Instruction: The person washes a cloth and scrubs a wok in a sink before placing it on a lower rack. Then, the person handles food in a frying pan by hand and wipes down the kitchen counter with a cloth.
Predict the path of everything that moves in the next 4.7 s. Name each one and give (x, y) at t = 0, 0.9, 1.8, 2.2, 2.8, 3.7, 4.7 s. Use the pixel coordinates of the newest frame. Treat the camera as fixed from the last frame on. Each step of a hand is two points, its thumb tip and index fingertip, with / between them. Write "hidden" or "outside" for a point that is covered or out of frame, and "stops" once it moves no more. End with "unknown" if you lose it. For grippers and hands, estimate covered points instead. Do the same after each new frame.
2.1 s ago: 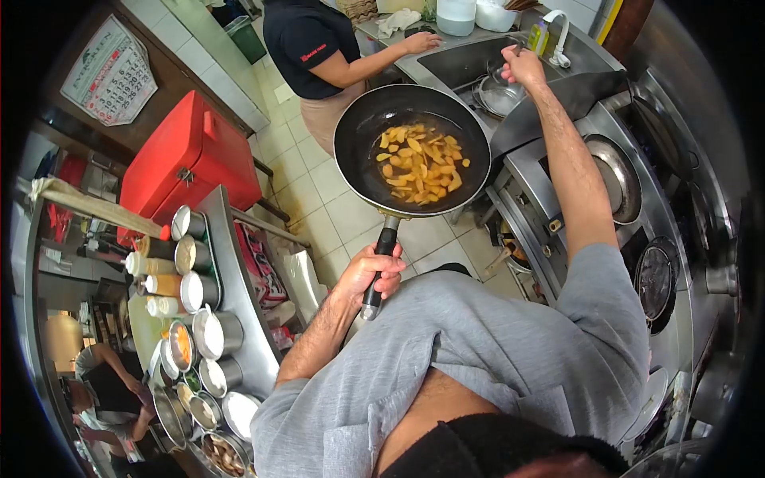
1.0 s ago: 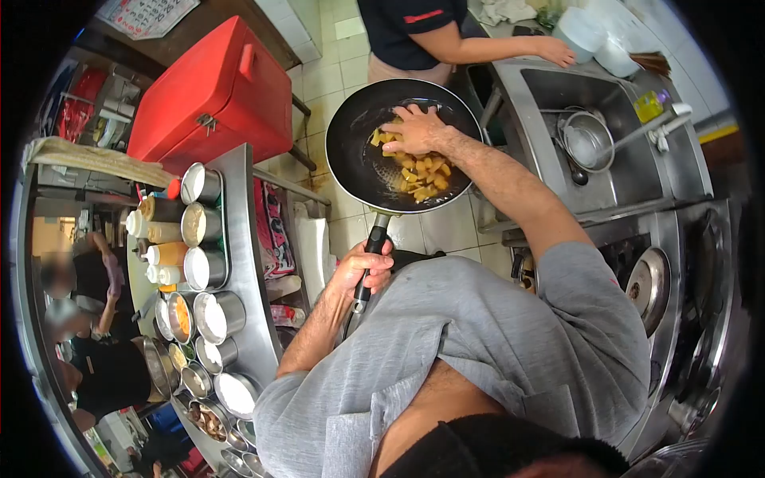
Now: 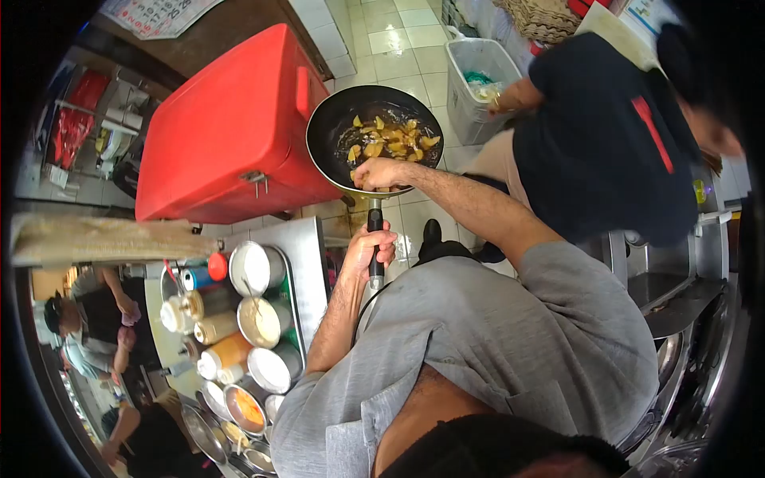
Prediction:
black frying pan: (374, 140) (437, 23) outside outside outside outside outside
yellow ginger slices: (387, 148) (457, 20) outside (463, 11) outside outside outside
left hand: (394, 235)/(386, 227) (415, 70)/(413, 69) (445, 26)/(440, 27) (439, 20)/(435, 21) (441, 19)/(437, 19) (430, 15)/(427, 16) (435, 16)/(431, 16)
right hand: (367, 195)/(364, 192) (484, 32)/(483, 28) (454, 0)/outside (453, 23)/(457, 22) (434, 15)/(433, 18) (497, 23)/(499, 22) (439, 26)/(438, 29)

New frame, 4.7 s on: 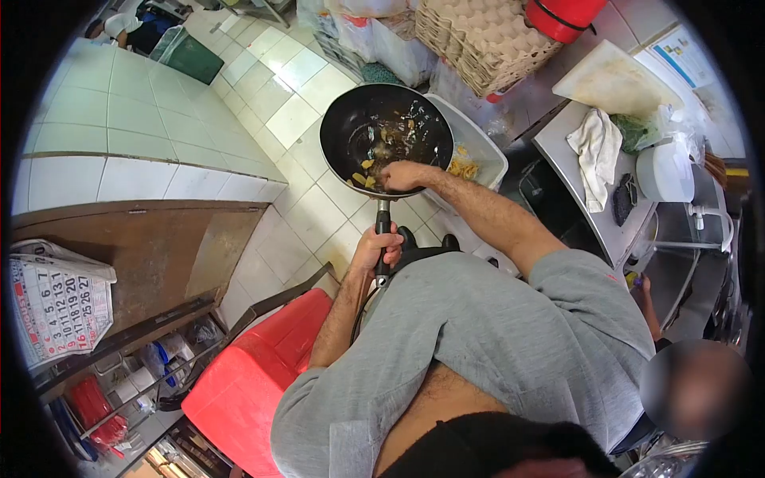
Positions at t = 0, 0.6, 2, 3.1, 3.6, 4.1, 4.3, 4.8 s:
right hand: (387, 189)/(385, 185) (404, 142)/(399, 135) (352, 166)/(362, 175) (403, 159)/(398, 148) (376, 190)/(385, 193) (370, 188)/(385, 191) (393, 136)/(398, 144) (406, 122)/(399, 117)

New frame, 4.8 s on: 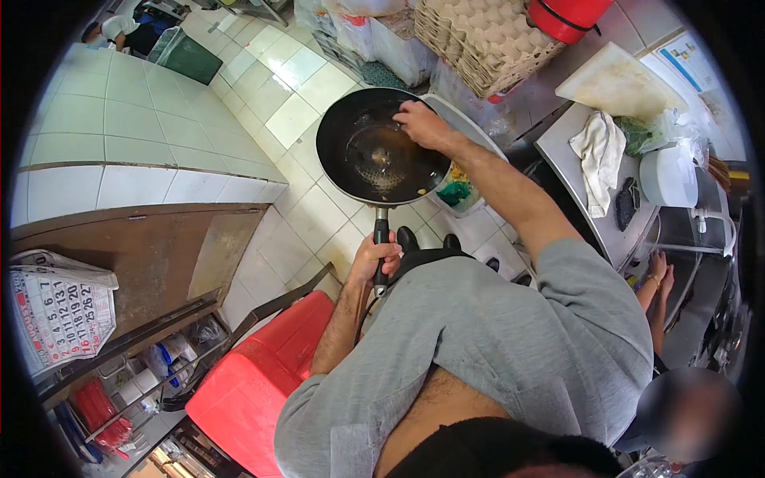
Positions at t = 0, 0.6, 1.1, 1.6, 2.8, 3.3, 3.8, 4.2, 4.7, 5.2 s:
black frying pan: (384, 147) (384, 144) (409, 145) (470, 137) (687, 296) (661, 261) (654, 243) stops
left hand: (398, 247)/(390, 240) (396, 245)/(389, 238) (388, 239)/(387, 232) (397, 233)/(400, 225) (667, 311)/(665, 302) (664, 276)/(664, 270) (642, 254)/(642, 246) (660, 363)/(669, 353) outside outside
right hand: (405, 126)/(398, 121) (412, 190)/(410, 192) (435, 165)/(430, 153) (508, 207)/(508, 202) (451, 366)/(450, 364) (441, 362)/(441, 359) (425, 353)/(423, 352) (403, 359)/(403, 358) (373, 355)/(375, 352) (375, 344)/(376, 341)

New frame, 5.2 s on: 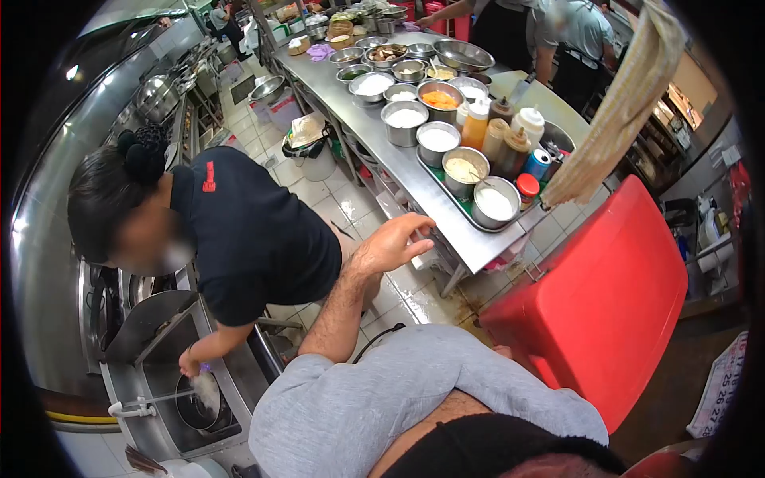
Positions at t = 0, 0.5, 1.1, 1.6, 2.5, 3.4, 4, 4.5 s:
round metal pot lid: hidden (162, 163) (162, 163) (162, 163) (162, 163) (162, 163) (160, 147) (164, 136)
left hand: (432, 243)/(432, 224) (376, 206)/(377, 191) (301, 145)/(297, 139) (243, 136)/(241, 133) (209, 131)/(207, 133) (183, 152)/(180, 155) (175, 154)/(171, 159) (163, 169)/(156, 176)
right hand: (488, 349)/(486, 352) (423, 254)/(422, 252) (359, 159)/(356, 164) (312, 133)/(312, 137) (257, 107)/(257, 109) (171, 146)/(169, 147) (162, 145)/(157, 148) (165, 135)/(161, 135)

